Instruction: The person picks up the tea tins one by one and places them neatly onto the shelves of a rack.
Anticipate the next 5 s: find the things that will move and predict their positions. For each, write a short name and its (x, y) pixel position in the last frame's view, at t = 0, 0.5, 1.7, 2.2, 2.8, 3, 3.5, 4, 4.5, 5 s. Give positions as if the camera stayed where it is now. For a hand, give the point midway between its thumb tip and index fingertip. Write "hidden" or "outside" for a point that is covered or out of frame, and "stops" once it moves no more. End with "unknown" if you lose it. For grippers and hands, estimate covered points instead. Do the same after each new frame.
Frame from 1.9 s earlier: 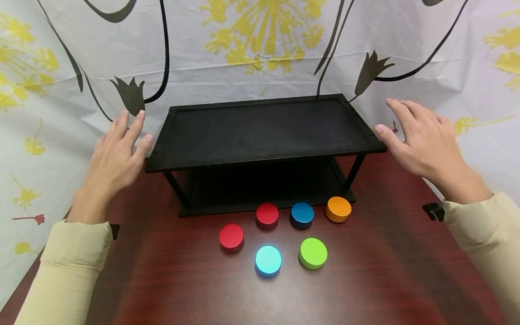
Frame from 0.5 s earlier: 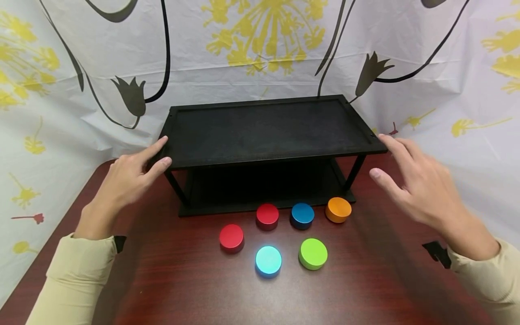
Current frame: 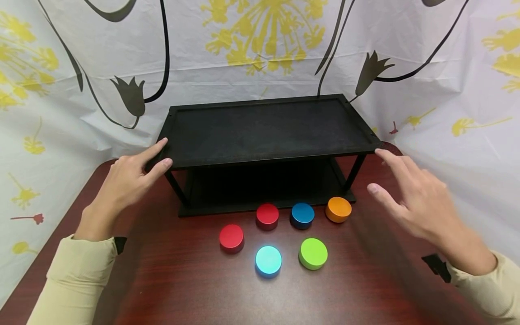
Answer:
orange round tea tin: (338, 209) (338, 209) (338, 209) (339, 209) (338, 208) (339, 208) (338, 209) (339, 206) (341, 198) (346, 188)
right hand: (379, 169) (361, 185) (341, 208) (342, 208) (342, 209) (341, 208) (340, 209) (342, 206) (345, 200) (350, 189)

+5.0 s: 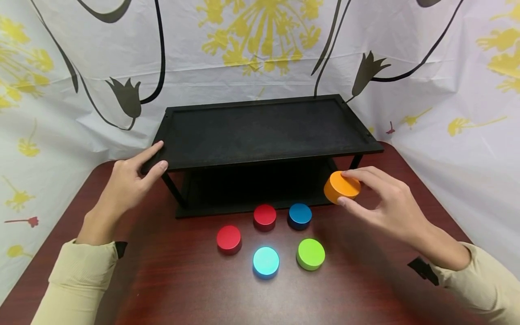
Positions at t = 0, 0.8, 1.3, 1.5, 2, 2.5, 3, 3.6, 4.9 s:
orange round tea tin: (342, 188) (358, 163) (363, 145) (363, 140) (364, 129) (360, 128) (357, 129) stops
right hand: (347, 189) (362, 161) (368, 146) (369, 140) (367, 128) (364, 125) (361, 127) (358, 128) (361, 138)

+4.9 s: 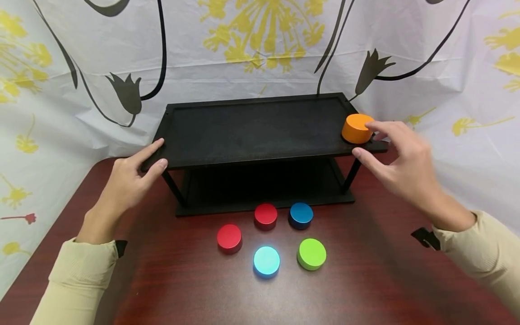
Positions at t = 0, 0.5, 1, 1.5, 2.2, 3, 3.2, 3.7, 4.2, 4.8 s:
right hand: (366, 136) (358, 158) (346, 177) (333, 194) (319, 219) (313, 235) (313, 241) (313, 255) stops

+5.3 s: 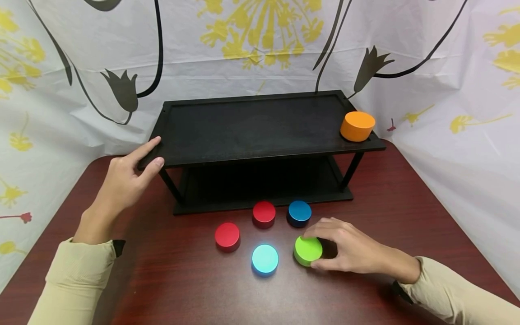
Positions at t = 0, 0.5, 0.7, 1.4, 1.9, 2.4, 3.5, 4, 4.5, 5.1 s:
lime green round tea tin: (308, 251) (305, 248) (304, 244) (304, 226) (305, 207) (309, 189) (319, 158) (320, 147) (323, 140) (322, 132)
right hand: (310, 253) (308, 249) (306, 247) (306, 228) (308, 208) (312, 189) (324, 158) (325, 147) (327, 138) (325, 128)

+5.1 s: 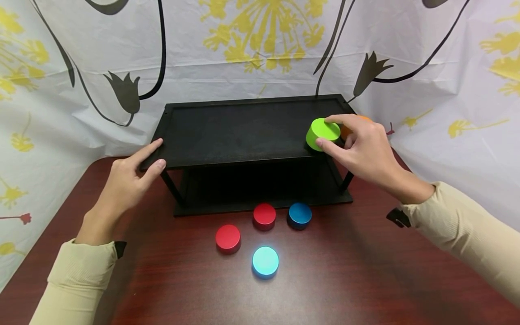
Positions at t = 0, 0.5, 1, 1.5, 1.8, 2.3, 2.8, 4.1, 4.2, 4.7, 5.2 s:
right hand: (326, 131) (323, 129) (323, 127) (323, 127) (324, 128) (325, 127) (330, 126) (325, 177) (323, 178) (315, 189) (309, 199)

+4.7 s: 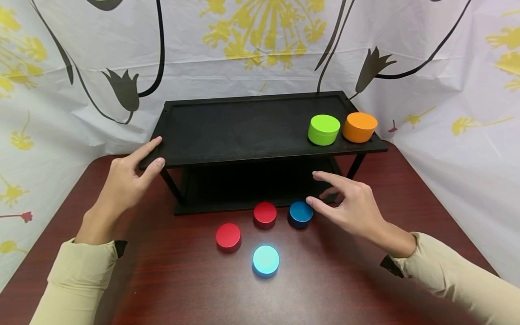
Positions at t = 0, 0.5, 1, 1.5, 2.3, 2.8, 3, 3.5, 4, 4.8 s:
dark blue round tea tin: (301, 214) (301, 214) (301, 214) (301, 214) (300, 214) (300, 215) (299, 215) (297, 215) (296, 213) (289, 203)
right hand: (317, 188) (310, 197) (307, 206) (306, 210) (304, 213) (303, 213) (302, 215) (301, 214) (299, 214) (291, 205)

